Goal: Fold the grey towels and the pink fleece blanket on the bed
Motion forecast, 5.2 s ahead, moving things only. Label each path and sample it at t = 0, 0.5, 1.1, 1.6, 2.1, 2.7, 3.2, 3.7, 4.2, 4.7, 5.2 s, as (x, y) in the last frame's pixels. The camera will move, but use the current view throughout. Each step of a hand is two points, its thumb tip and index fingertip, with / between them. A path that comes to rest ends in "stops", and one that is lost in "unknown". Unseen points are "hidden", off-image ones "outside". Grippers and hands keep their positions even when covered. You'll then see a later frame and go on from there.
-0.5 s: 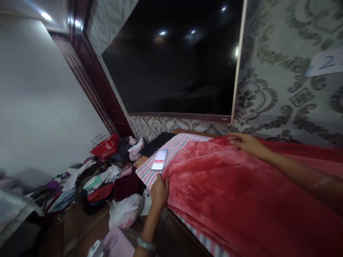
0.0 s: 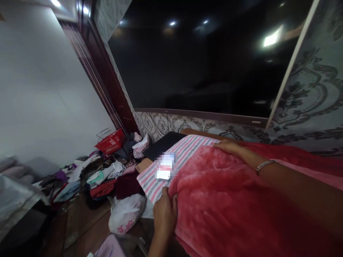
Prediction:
pink fleece blanket: (273, 211) (262, 202) (281, 214) hidden hidden hidden hidden hidden hidden hidden hidden
left hand: (173, 195)/(171, 193) (171, 193)/(169, 191) (172, 194)/(169, 191) outside unknown
right hand: (211, 145)/(216, 151) (202, 136)/(206, 138) (201, 137)/(205, 141) (322, 112)/(316, 121) outside outside unknown

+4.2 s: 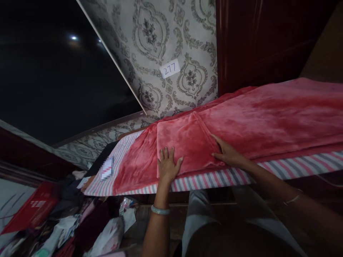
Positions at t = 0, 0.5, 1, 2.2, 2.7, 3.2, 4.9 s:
pink fleece blanket: (236, 128) (235, 126) (233, 129) (234, 129) (231, 131) (230, 129) (215, 139)
left hand: (180, 158)/(172, 147) (180, 153)/(175, 143) (187, 117)/(187, 114) (188, 112)/(185, 111) (178, 125)/(174, 122) (172, 130)/(168, 128) (162, 164)/(161, 157)
right hand: (210, 153)/(209, 134) (212, 153)/(206, 139) (211, 152)/(205, 147) (215, 151)/(208, 151) (214, 152)/(208, 151) (211, 138)/(206, 138) (203, 128)/(199, 127)

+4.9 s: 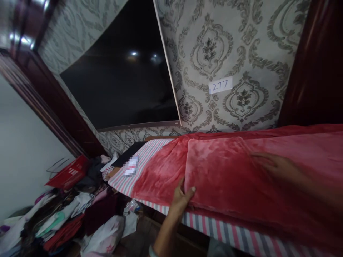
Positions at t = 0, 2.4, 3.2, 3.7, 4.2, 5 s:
pink fleece blanket: (279, 182) (202, 168) (201, 168) (217, 174) (244, 181) (248, 181)
left hand: (195, 186)/(190, 174) (141, 182)/(136, 174) (142, 191)/(138, 185) (142, 189)/(139, 184) unknown
right hand: (256, 159)/(247, 155) (169, 132)/(171, 133) (166, 147)/(166, 143) (166, 157)/(166, 150) (203, 168)/(200, 158) (209, 177)/(204, 168)

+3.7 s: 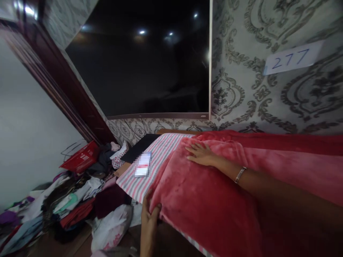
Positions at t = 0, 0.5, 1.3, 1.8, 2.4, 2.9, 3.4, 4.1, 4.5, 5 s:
pink fleece blanket: (279, 200) (338, 222) outside outside outside outside outside outside outside outside
right hand: (187, 158)/(186, 147) (245, 182)/(237, 166) (259, 199)/(246, 181) (260, 189)/(247, 177) (261, 189)/(247, 177) (262, 188)/(248, 176) (264, 189)/(249, 175) (270, 235)/(244, 206) outside/(244, 230) outside/(244, 232)

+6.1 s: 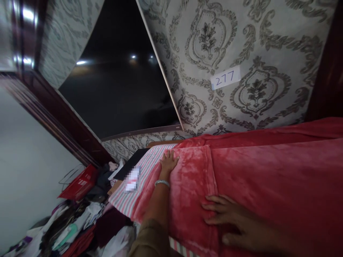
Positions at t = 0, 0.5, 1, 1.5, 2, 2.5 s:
pink fleece blanket: (263, 196) (273, 201) (285, 211) stops
left hand: (177, 157)/(172, 150) (205, 168)/(200, 157) (205, 170)/(201, 159) (211, 190)/(206, 174) (222, 256)/(219, 220) (218, 255)/(222, 239)
right hand: (222, 247)/(204, 222) (222, 248)/(203, 221) (224, 195)/(219, 195) (226, 191)/(230, 198) stops

